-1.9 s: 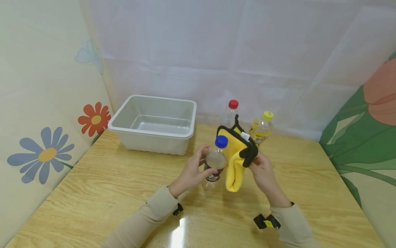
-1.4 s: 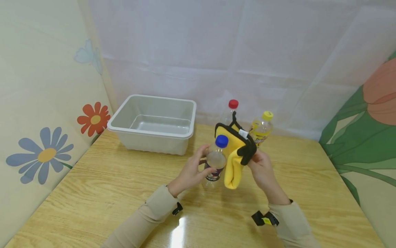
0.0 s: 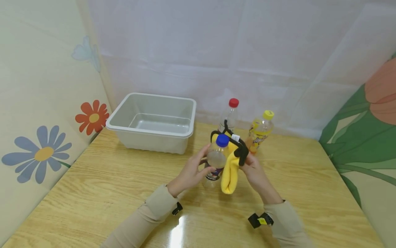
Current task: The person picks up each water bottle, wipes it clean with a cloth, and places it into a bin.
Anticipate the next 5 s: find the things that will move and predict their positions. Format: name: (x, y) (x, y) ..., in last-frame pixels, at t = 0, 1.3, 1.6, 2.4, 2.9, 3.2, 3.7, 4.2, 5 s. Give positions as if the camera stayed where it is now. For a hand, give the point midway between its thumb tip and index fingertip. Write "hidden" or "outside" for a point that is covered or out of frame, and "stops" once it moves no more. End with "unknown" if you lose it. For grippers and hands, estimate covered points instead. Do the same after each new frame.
yellow cloth with black trim: (232, 159) (227, 176) (227, 177) (235, 167) (239, 156) (239, 154) (236, 153) (236, 154) (233, 160)
right hand: (238, 159) (232, 169) (232, 167) (242, 164) (249, 159) (250, 157) (246, 158) (244, 159) (240, 162)

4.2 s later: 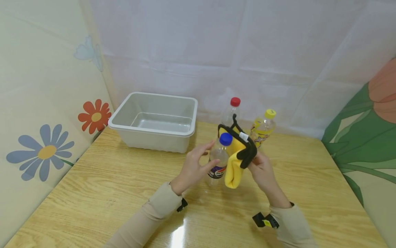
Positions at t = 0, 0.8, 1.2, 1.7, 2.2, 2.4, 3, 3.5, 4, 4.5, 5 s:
yellow cloth with black trim: (237, 153) (234, 159) (233, 167) (230, 173) (231, 176) (231, 176) (235, 171) (240, 156) (240, 150) (238, 151) (237, 156)
right hand: (245, 158) (242, 161) (239, 165) (236, 168) (235, 170) (235, 170) (240, 167) (249, 159) (250, 154) (247, 153) (243, 155)

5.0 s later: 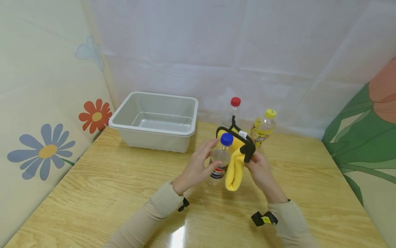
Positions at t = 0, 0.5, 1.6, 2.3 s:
blue-capped Pepsi bottle: (220, 162) (220, 162) (214, 131) (188, 94)
yellow cloth with black trim: (237, 156) (234, 167) (242, 176) (246, 180)
left hand: (223, 152) (223, 151) (217, 118) (190, 74)
right hand: (244, 155) (239, 162) (251, 172) (256, 176)

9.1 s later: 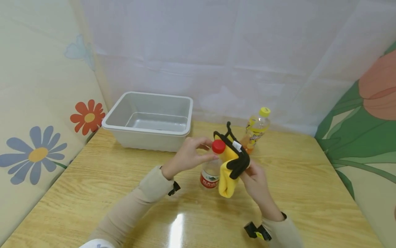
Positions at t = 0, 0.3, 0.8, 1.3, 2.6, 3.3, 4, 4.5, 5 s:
yellow cloth with black trim: (231, 162) (229, 167) (226, 179) (226, 181) (237, 156) (230, 155) (229, 167) (227, 178) (228, 179)
right hand: (239, 166) (235, 168) (233, 175) (230, 175) (247, 160) (237, 158) (234, 164) (232, 172) (232, 173)

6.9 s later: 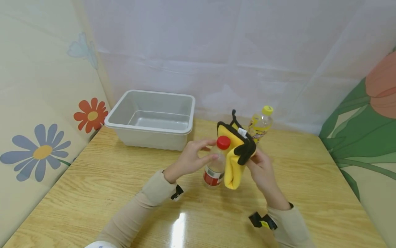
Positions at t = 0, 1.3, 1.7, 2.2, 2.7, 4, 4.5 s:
yellow cloth with black trim: (236, 152) (232, 171) (230, 178) (234, 174) (241, 167) (237, 151) (234, 152)
right hand: (244, 153) (237, 167) (235, 170) (240, 171) (250, 168) (247, 153) (241, 155)

